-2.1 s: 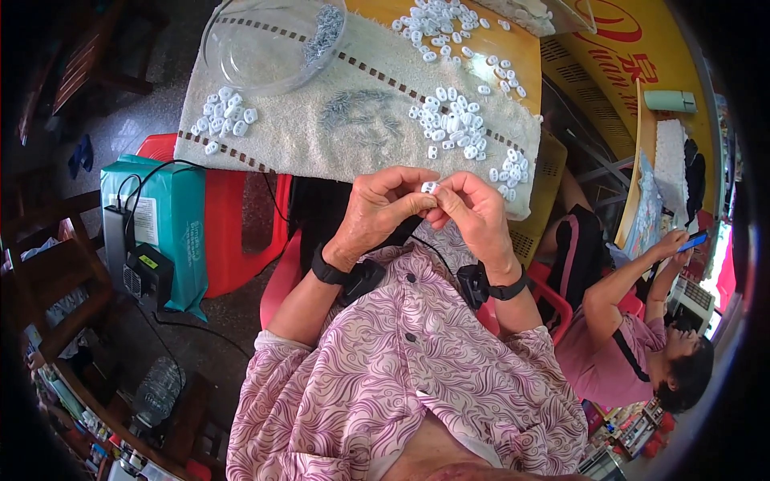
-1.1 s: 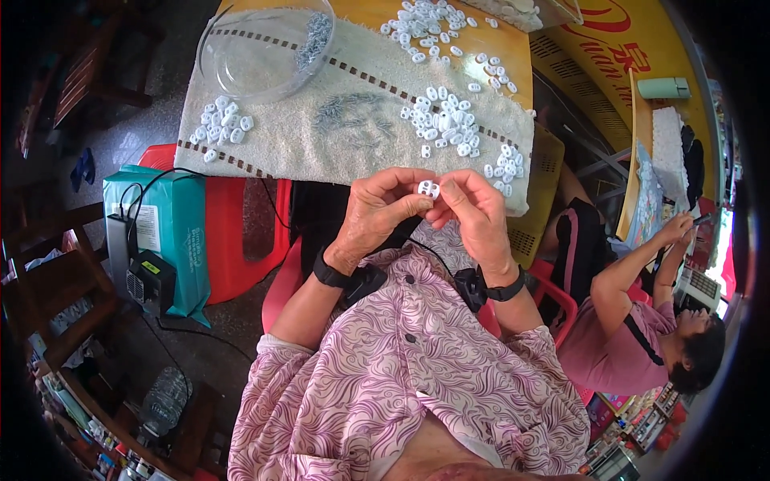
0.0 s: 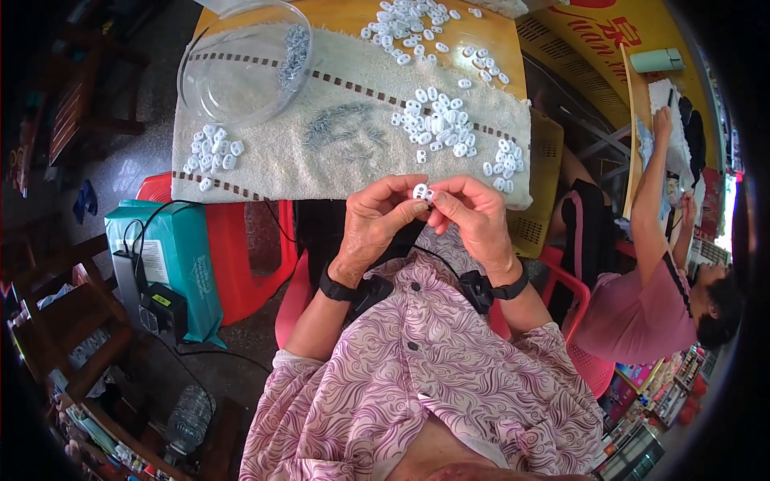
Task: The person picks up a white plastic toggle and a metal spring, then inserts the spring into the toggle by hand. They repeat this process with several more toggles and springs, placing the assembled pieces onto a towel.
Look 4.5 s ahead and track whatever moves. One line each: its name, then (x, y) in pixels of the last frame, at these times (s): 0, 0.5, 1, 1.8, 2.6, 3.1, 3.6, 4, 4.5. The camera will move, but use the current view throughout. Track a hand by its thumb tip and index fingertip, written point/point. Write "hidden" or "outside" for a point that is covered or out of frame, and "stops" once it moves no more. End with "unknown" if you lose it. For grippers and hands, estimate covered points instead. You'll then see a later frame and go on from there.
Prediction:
white plastic toggle: (422, 192) (423, 194) (423, 194) (427, 198) stops
left hand: (421, 204)/(423, 179) (422, 206)/(426, 185) (422, 206)/(426, 185) (426, 212)/(429, 187) (425, 214)/(429, 200) (426, 216)/(430, 205) (428, 216)/(431, 203) (427, 212)/(430, 187) (428, 213)/(432, 194)
right hand: (440, 195)/(432, 191) (438, 194)/(432, 197) (438, 196)/(433, 198) (443, 201)/(435, 202) (439, 208)/(436, 206) (436, 209)/(434, 211) (437, 204)/(435, 209) (443, 206)/(435, 199) (443, 208)/(441, 202)

